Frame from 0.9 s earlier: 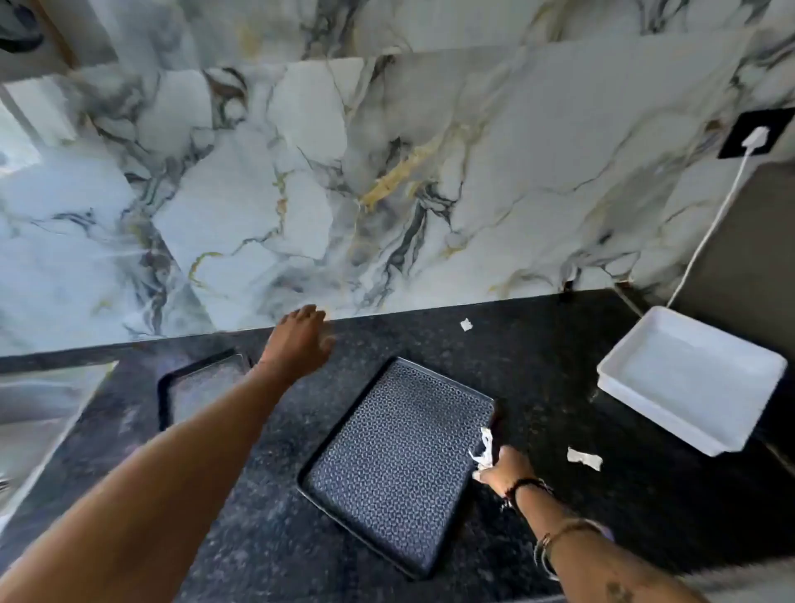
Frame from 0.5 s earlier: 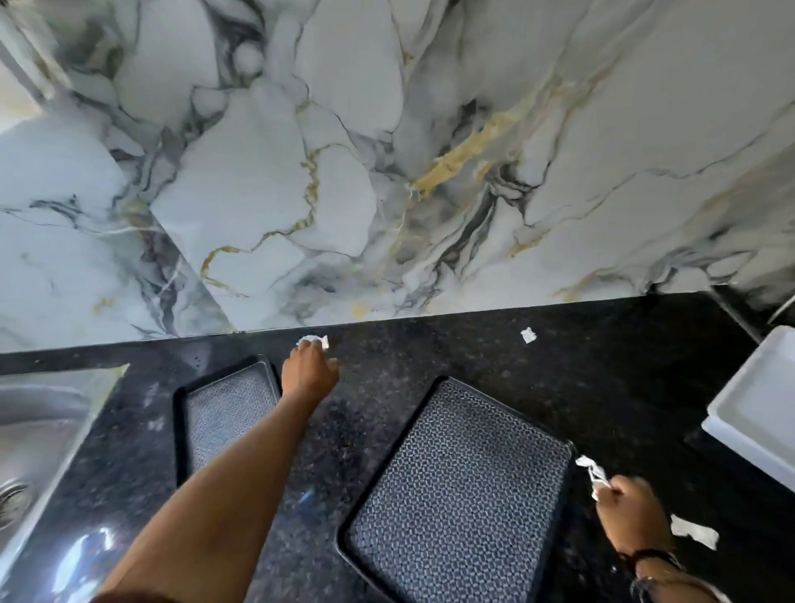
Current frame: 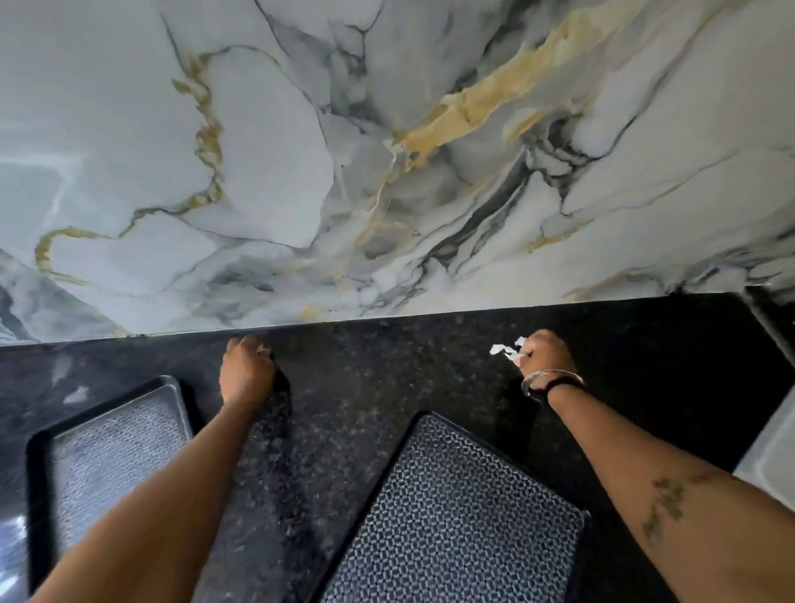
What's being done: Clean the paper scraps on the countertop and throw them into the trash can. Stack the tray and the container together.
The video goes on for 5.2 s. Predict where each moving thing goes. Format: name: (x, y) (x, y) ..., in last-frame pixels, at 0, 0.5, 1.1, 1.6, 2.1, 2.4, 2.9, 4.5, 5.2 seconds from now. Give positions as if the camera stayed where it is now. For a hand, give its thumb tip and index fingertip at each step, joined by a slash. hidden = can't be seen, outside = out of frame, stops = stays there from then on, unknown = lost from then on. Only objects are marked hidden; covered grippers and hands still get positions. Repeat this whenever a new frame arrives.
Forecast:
long crumpled white paper scrap: (504, 352) (704, 512) outside outside hidden hidden hidden hidden hidden
small black patterned tray: (109, 479) (109, 479) (109, 479) (109, 479) (109, 479) (109, 479) (109, 479) (121, 490) outside
white plastic container: (773, 458) (773, 458) (773, 458) (773, 458) (773, 458) (773, 458) (773, 458) outside outside
left hand: (263, 352)/(261, 356) (659, 500)/(646, 505) outside outside outside outside outside (156, 549)/(171, 534) outside
right hand: (522, 358)/(525, 362) (720, 538)/(713, 533) outside outside outside outside outside outside outside

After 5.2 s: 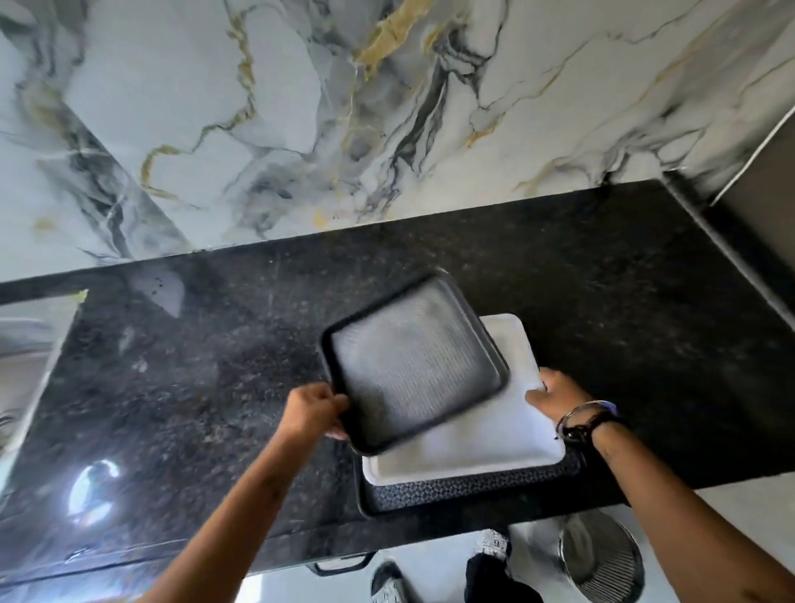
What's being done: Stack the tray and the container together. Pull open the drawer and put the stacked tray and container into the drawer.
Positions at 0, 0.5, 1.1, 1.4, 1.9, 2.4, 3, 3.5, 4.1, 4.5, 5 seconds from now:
large black patterned tray: (466, 490) (466, 490) (466, 490) (466, 490) (466, 490) (466, 490) outside outside outside outside outside
small black patterned tray: (414, 361) (455, 400) (452, 400) (452, 400) (452, 400) (452, 400) (420, 493) outside (360, 572) outside outside
white plastic container: (472, 423) (457, 394) (463, 394) (463, 394) (463, 394) (463, 394) (431, 489) outside (363, 581) outside outside
wire basket drawer: hidden hidden (355, 591) (356, 554) outside outside outside outside outside outside outside
left hand: (340, 409)/(339, 412) (382, 424)/(381, 426) (340, 537)/(303, 476) (340, 532)/(304, 468) (341, 534)/(305, 470) (338, 444)/(338, 453) (304, 532)/(293, 544) outside (311, 595)/(302, 590) outside outside
right hand: (529, 396)/(522, 390) (530, 388)/(536, 404) outside/(373, 598) (319, 600)/(351, 565) outside (570, 536)/(568, 546) (533, 481)/(555, 484) outside (416, 572)/(445, 557) outside outside

